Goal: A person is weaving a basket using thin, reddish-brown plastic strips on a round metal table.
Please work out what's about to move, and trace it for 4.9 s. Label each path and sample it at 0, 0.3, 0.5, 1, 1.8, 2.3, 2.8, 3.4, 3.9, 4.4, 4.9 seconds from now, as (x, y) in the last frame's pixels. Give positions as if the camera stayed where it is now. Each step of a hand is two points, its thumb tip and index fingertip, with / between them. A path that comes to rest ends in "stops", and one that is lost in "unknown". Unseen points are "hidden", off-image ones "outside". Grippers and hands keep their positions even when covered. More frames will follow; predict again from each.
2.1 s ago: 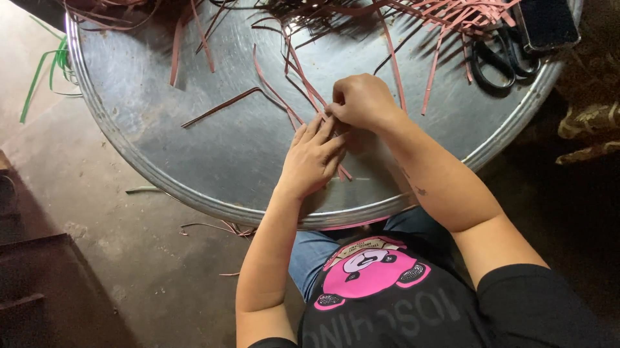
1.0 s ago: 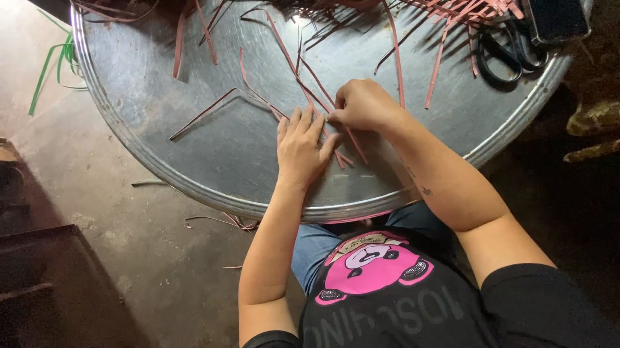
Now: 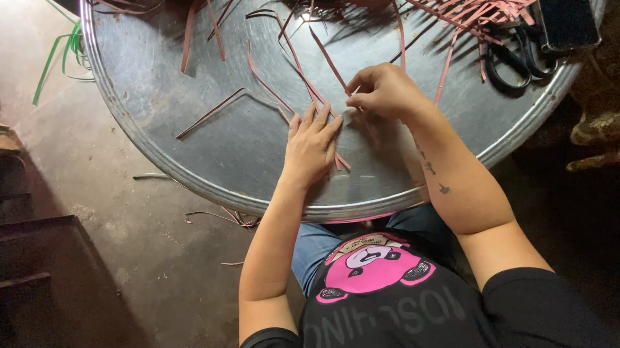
reddish-brown plastic strip with a dark hooked end: (298, 66) (298, 66) (298, 66) (298, 66) (298, 66) (308, 69) (306, 68) (310, 68) (312, 77) stops
thin reddish-brown plastic strip: (339, 77) (334, 79) (330, 82) (328, 86) (325, 79) (323, 71) (326, 78) (328, 82) (333, 88) stops
long pinkish-brown plastic strip: (402, 41) (402, 41) (402, 41) (402, 41) (402, 41) (402, 41) (402, 41) (402, 41) (402, 41) (402, 41) (398, 71)
left hand: (334, 138)/(342, 120) (337, 137)/(343, 123) (341, 138)/(348, 127) (348, 146)/(356, 134) (349, 162)/(348, 150) (349, 159)/(358, 143) (305, 133)/(309, 125) (323, 159)/(310, 137) (321, 164)/(319, 152) stops
right hand: (350, 103)/(346, 96) (344, 99)/(343, 91) (341, 100)/(339, 88) (344, 103)/(357, 100) (313, 128)/(320, 116) (318, 116)/(321, 101) (319, 126)/(316, 108) (323, 126)/(317, 107) (379, 65)/(389, 67) (421, 77)/(433, 78) (391, 94)/(390, 78)

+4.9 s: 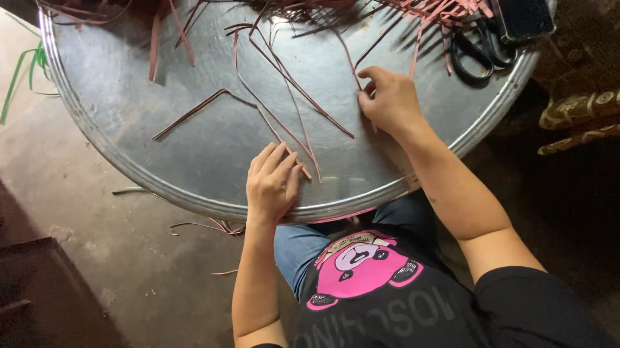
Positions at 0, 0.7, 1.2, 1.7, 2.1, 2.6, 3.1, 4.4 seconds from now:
curved reddish-brown plastic strip: (264, 106) (264, 106) (264, 106) (264, 106) (264, 106) (249, 107) stops
thin reddish-brown plastic strip: (305, 93) (305, 93) (300, 86) (299, 103) (300, 101) (304, 95) (296, 108) (280, 82)
long pinkish-brown plastic strip: (353, 70) (282, 76) (290, 76) (292, 83) (295, 80) (296, 79) (310, 100) (310, 100)
left hand: (297, 164)/(295, 157) (301, 163)/(295, 157) (301, 162)/(294, 155) (303, 164)/(302, 148) (302, 165)/(302, 147) (313, 167)/(298, 153) (314, 169)/(303, 147) (310, 161)/(318, 137)
right hand: (362, 93)/(359, 77) (324, 94)/(320, 85) (307, 107)/(313, 94) (311, 131)/(312, 125) (311, 129)/(313, 126) (324, 136)/(316, 114) (324, 154)/(307, 113) (284, 101)/(283, 95)

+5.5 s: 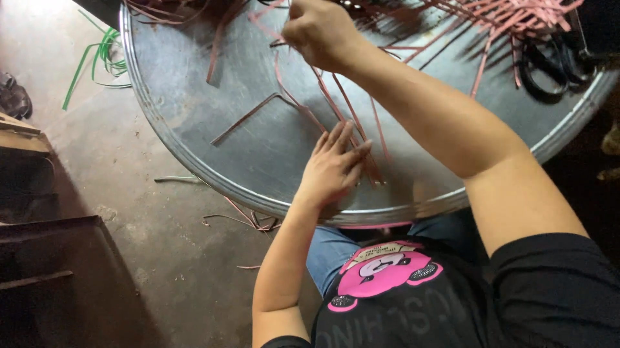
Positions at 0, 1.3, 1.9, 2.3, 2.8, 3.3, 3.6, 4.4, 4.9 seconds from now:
thin reddish-brown plastic strip: (348, 102) (348, 102) (348, 102) (348, 102) (348, 102) (348, 102) (348, 102) (353, 99) (416, 115)
long pinkish-brown plastic strip: (374, 108) (374, 108) (374, 108) (374, 108) (371, 102) (377, 102) (386, 103) (425, 108) (425, 108)
V-shaped pinkish-brown plastic strip: (266, 24) (296, 102) stops
long reddish-brown plastic strip: hidden (335, 63) (361, 78) (364, 76) (361, 74) (365, 76) (360, 92) stops
left hand: (361, 164)/(370, 144) (363, 163)/(369, 143) (365, 164)/(369, 144) (365, 165)/(368, 146) (377, 163)/(378, 136) (379, 171)/(372, 142) (385, 177)/(377, 149) stops
right hand: (292, 35)/(290, 40) (329, 46)/(323, 47) (363, 130)/(361, 116) (372, 139)/(371, 126) (375, 140)/(376, 134) (374, 140)/(375, 138) (373, 143)/(374, 140) (396, 128)/(399, 131) (470, 141)/(469, 133)

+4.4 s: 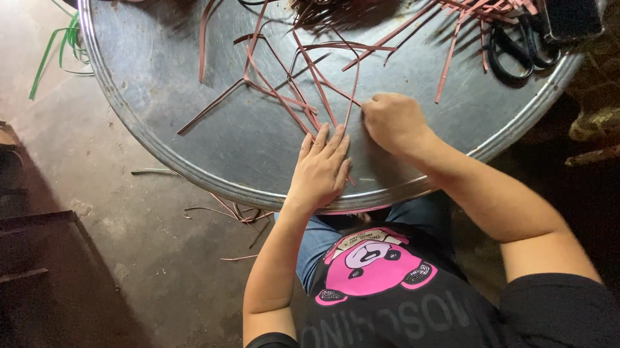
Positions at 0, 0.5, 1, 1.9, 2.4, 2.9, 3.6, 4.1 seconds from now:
curved reddish-brown plastic strip: (279, 98) (279, 98) (279, 98) (279, 98) (279, 98) (279, 98) (279, 98) (296, 114)
thin reddish-brown plastic strip: (325, 82) (387, 98) (434, 73) (287, 161) (324, 152) (311, 172) stops
left hand: (351, 161)/(349, 136) (352, 163)/(351, 136) (331, 154)/(334, 132) (326, 180)/(327, 167) (326, 183)/(321, 168) (325, 190)/(319, 170) (335, 190)/(320, 166) (337, 192)/(321, 165)
right hand: (368, 113)/(372, 116) (440, 124)/(439, 117) (496, 96)/(491, 87) (324, 152)/(321, 151) (338, 146)/(338, 144) (331, 163)/(329, 165) (330, 135)/(335, 133) (339, 132)/(339, 130)

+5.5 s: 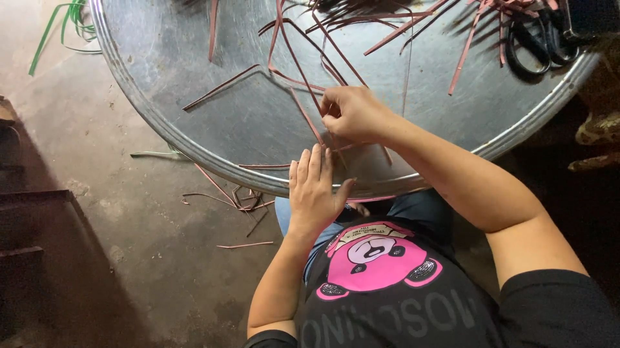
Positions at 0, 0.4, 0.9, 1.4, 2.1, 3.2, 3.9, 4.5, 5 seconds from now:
reddish-brown plastic strip with a dark hooked end: (325, 56) (325, 56) (325, 56) (325, 56) (325, 56) (325, 56) (325, 56) (344, 62) (346, 62)
thin reddish-brown plastic strip: (320, 155) (320, 155) (324, 155) (329, 152) (335, 147) stops
slender reddish-brown plastic strip: (331, 73) (331, 73) (331, 73) (331, 73) (331, 73) (315, 83) (321, 64) (346, 63) (333, 69)
right hand: (325, 118)/(325, 116) (318, 120)/(319, 117) (348, 145)/(349, 143) (361, 144)/(360, 145) (383, 135)/(382, 133) (340, 131)/(338, 128) (335, 105)/(332, 103) (380, 88)/(374, 89) (360, 111)/(355, 107)

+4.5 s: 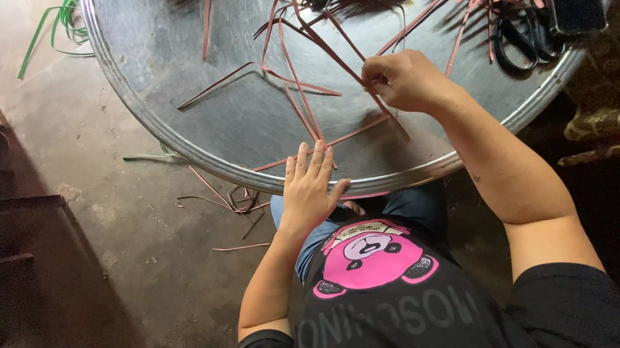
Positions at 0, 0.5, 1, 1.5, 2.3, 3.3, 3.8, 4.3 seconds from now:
long reddish-brown plastic strip: (349, 41) (349, 41) (349, 41) (349, 41) (349, 41) (320, 80) (318, 96) (319, 95)
slender reddish-brown plastic strip: (339, 60) (326, 66) (299, 88) (297, 91) (305, 94) stops
left hand: (348, 182)/(330, 149) (349, 182)/(330, 149) (348, 181)/(333, 148) (349, 181)/(337, 151) (349, 180)/(339, 152) (350, 179)/(340, 151) (352, 180)/(337, 149) (357, 182)/(348, 150)
right hand: (373, 85)/(367, 87) (354, 109)/(349, 105) (325, 126)/(328, 126) (327, 126)/(332, 128) (376, 87)/(386, 78) (342, 126)/(341, 126) (344, 138)/(345, 131) (345, 139)/(353, 136)

